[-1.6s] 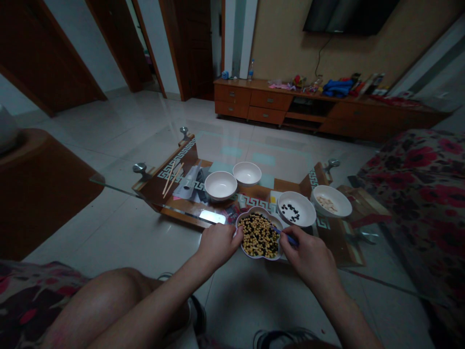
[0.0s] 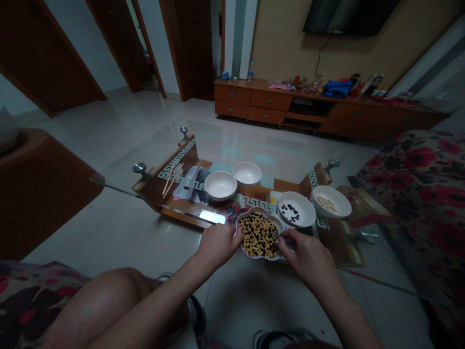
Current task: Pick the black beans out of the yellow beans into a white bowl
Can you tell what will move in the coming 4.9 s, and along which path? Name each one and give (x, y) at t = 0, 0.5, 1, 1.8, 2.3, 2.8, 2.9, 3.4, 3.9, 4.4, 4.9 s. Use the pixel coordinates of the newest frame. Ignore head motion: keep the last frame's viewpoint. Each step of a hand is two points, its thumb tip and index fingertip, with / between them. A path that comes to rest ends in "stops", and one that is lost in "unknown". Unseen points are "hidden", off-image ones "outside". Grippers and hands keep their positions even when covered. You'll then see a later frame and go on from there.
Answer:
small blue plastic spoon: (283, 238) (287, 233) (304, 224) (305, 224) (291, 231) (280, 234) (274, 237) (282, 235) (282, 237) (278, 240) (277, 241)
right hand: (280, 238)/(281, 240) (285, 232)/(284, 232) (304, 226)/(304, 224) (303, 226)/(304, 224) (288, 229)/(287, 227) (279, 235)/(275, 232) (274, 238)/(269, 234) (280, 234)/(278, 234) (282, 235)/(280, 235) (278, 240)/(276, 241) (278, 240)/(276, 240)

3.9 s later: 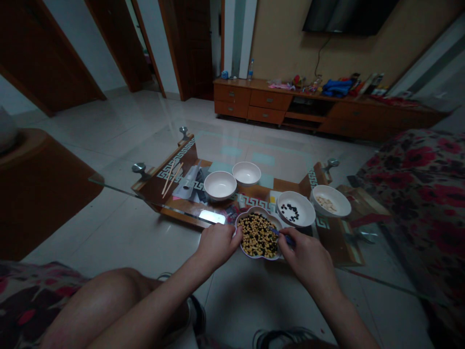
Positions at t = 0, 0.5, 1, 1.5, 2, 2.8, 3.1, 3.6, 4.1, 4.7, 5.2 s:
small blue plastic spoon: (282, 237) (278, 239) (276, 241) (280, 236) (282, 235) (280, 235) (281, 236) (279, 236) (277, 236) (277, 236) (293, 224)
right hand: (282, 235)/(280, 235) (278, 240)/(275, 241) (278, 239)/(275, 240) (281, 236)/(280, 238) (281, 236)/(281, 238) (280, 236)/(279, 237) (279, 236)/(278, 237) (279, 237)/(278, 237) (278, 237)/(276, 238) (277, 237)/(276, 238) (293, 225)/(293, 224)

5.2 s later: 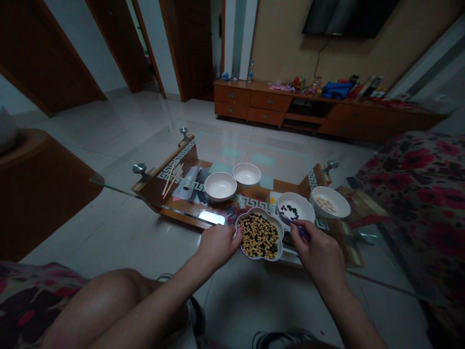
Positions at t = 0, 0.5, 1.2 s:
small blue plastic spoon: (293, 225) (312, 219) (303, 231)
left hand: (241, 228)/(232, 241) (242, 226)/(231, 237) (244, 216)/(236, 223)
right hand: (293, 227)/(292, 225) (311, 221)/(311, 218) (306, 238)/(303, 233)

